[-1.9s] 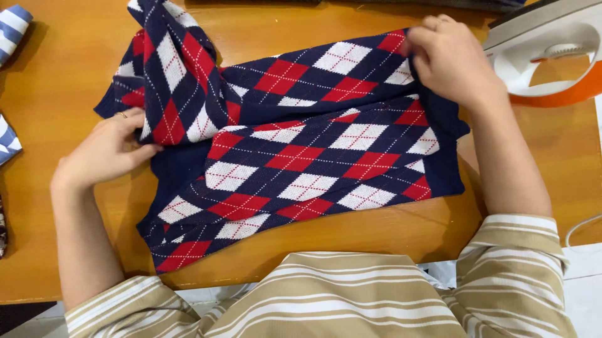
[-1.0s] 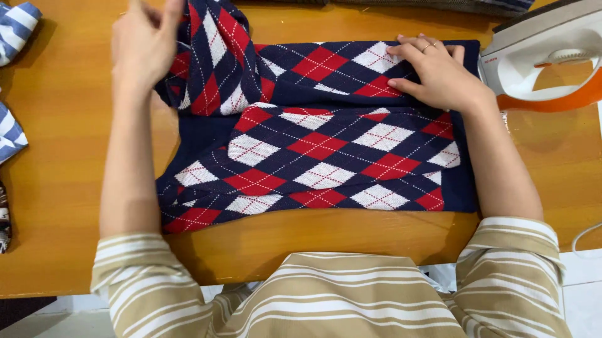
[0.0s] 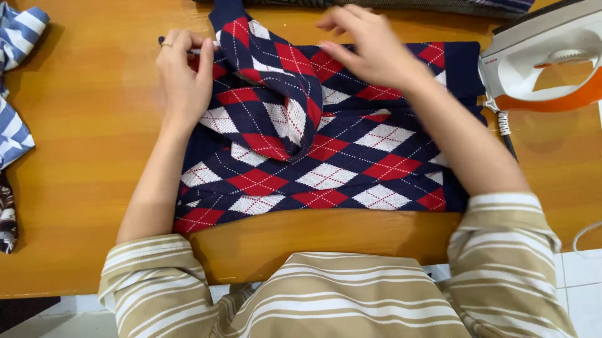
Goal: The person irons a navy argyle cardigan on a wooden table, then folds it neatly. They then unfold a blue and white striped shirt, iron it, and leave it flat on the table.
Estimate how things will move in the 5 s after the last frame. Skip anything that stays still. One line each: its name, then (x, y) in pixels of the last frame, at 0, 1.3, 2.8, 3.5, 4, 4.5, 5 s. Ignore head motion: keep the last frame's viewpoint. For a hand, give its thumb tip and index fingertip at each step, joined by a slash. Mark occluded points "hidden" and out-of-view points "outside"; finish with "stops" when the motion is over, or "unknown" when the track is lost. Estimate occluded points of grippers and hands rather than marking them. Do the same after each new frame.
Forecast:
left hand: (209, 40)/(210, 52) (235, 92)/(253, 77) (217, 67)/(223, 58) (248, 79)/(228, 74) (297, 117)/(291, 81) (249, 159)/(261, 124) (277, 129)/(278, 104)
right hand: (323, 45)/(323, 28) (567, 25)/outside (497, 68)/(510, 54) (483, 79)/(497, 59) (373, 118)/(370, 81) (413, 91)/(404, 61) (371, 133)/(372, 115)

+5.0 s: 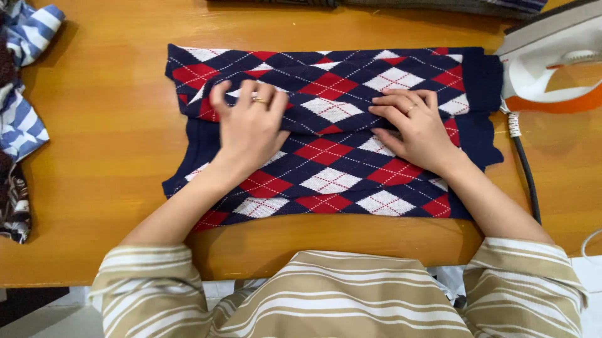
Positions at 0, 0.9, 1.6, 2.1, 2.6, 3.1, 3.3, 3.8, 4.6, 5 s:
navy argyle cardigan: (329, 134) (327, 133) (329, 132) (330, 133) (330, 131) (330, 130) (329, 133) (326, 132) (304, 136) (311, 134)
left hand: (279, 127)/(280, 101) (238, 65)/(235, 56) (237, 65)/(229, 70) (237, 63)/(230, 71) (239, 63)/(234, 71) (239, 62)/(233, 73) (234, 64)/(231, 65) (284, 137)/(266, 87) (278, 128)/(269, 85) (264, 102)/(257, 71)
right hand: (373, 130)/(373, 112) (321, 134)/(313, 129) (275, 142)/(256, 129) (286, 144)/(261, 122) (295, 146)/(288, 129) (286, 138)/(273, 129) (293, 158)/(282, 141) (378, 123)/(371, 90) (442, 112)/(460, 108) (430, 91)/(437, 74)

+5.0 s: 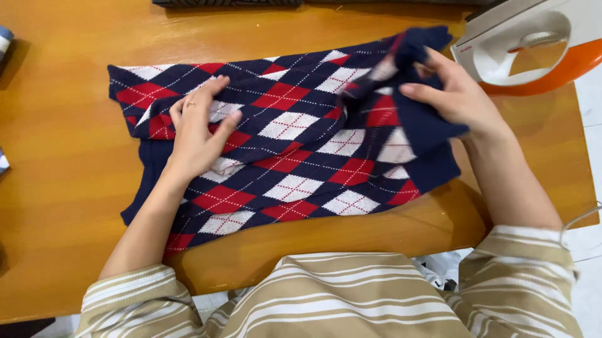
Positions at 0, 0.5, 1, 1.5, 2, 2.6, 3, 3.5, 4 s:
navy argyle cardigan: (287, 141) (232, 142) (247, 132) (295, 125) (296, 121) (290, 120) (293, 118) (305, 105) (290, 64)
left hand: (236, 112)/(228, 81) (152, 82)/(174, 72) (290, 186)/(283, 152) (244, 177)/(254, 158) (222, 155)/(209, 161) (212, 172)/(212, 149) (233, 210)/(262, 176) (200, 128)/(206, 112) (213, 80)/(205, 59)
right hand: (400, 90)/(406, 73) (247, 138)/(239, 134) (306, 142)/(283, 116) (381, 158)/(380, 122) (389, 110)/(398, 100) (414, 119)/(378, 113) (397, 168)/(362, 129) (403, 101)/(395, 72) (368, 69)/(370, 31)

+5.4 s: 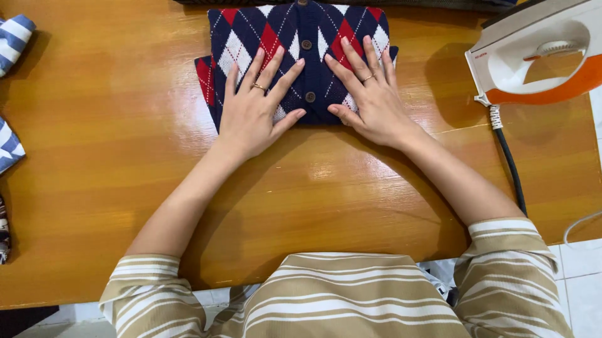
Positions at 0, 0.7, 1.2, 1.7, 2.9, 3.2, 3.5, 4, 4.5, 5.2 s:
navy argyle cardigan: (301, 68) (303, 67) (292, 67) (292, 77) (289, 81) (280, 78) (274, 72) (280, 62) outside (279, 43)
left hand: (305, 110)/(301, 63) (220, 33)/(220, 45) (194, 46)/(201, 28) (208, 43)/(209, 33) (161, 28)/(179, 61) (226, 87)/(221, 72) (212, 96)/(203, 73) (222, 103)/(203, 69) outside (215, 72)/(206, 53)
right hand: (327, 106)/(327, 58) (375, 27)/(376, 33) (379, 24)/(380, 20) (364, 30)/(372, 24) (397, 9)/(390, 42) (348, 73)/(342, 54) (353, 76)/(353, 49) (343, 81)/(348, 50) unknown

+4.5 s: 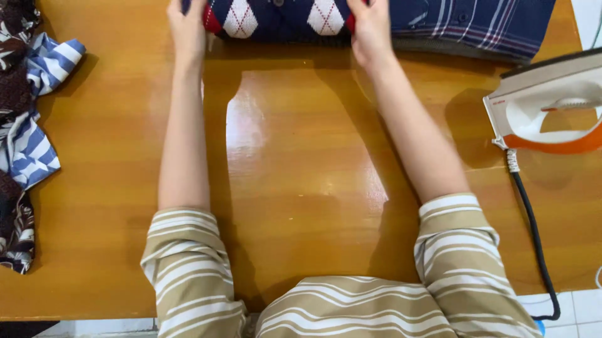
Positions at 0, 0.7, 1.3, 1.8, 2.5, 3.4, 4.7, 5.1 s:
navy argyle cardigan: (280, 14) (289, 85) (292, 70) (288, 76) (287, 81) (310, 38) stops
blue and white striped shirt: (30, 136) (30, 136) (30, 136) (30, 136) (30, 136) (30, 136) (74, 161) (161, 117)
brown floral batik garment: (13, 122) (13, 122) (13, 122) (13, 122) (13, 122) (13, 122) (25, 152) (120, 159)
folded dark geometric-patterned garment: (287, 41) (263, 25) (298, 133) (298, 133) (297, 131) (261, 52) stops
left hand: outside (233, 108)/(225, 90) (213, 94)/(209, 80) (219, 100)/(211, 81) (275, 136)/(257, 117) (259, 92)/(252, 64) (158, 90)/(139, 84) (295, 146)/(299, 135)

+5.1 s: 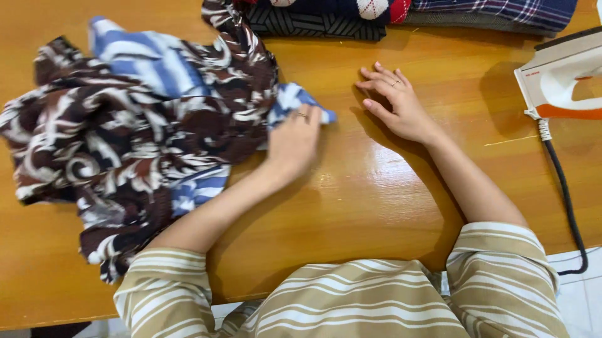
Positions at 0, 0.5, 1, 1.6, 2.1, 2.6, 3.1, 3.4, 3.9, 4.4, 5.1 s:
blue and white striped shirt: (179, 94) (245, 100) (338, 114) (334, 137) (349, 134) (357, 134) (356, 115) (359, 94) (320, 115) (331, 98) (320, 94)
brown floral batik garment: (136, 141) (193, 146) (197, 128) (174, 132) (89, 130) (105, 138) stops
left hand: (308, 129)/(312, 117) (379, 137)/(379, 135) (354, 120)/(349, 100) (294, 113)/(301, 82) (195, 80)/(181, 53) (259, 112)/(286, 65) (295, 68)/(305, 60) (237, 26)/(242, 21) (221, 69)/(158, 40) (267, 153)/(272, 143) (192, 122)/(188, 121)
right hand: (364, 103)/(357, 86) (371, 111)/(367, 95) (404, 124)/(408, 116) (441, 101)/(443, 77) (413, 132)/(406, 112) (429, 115)/(417, 98) (463, 90)/(454, 89) (508, 1)/(518, 23) (337, 200)/(309, 166) (440, 124)/(434, 125) (373, 178)/(367, 147)

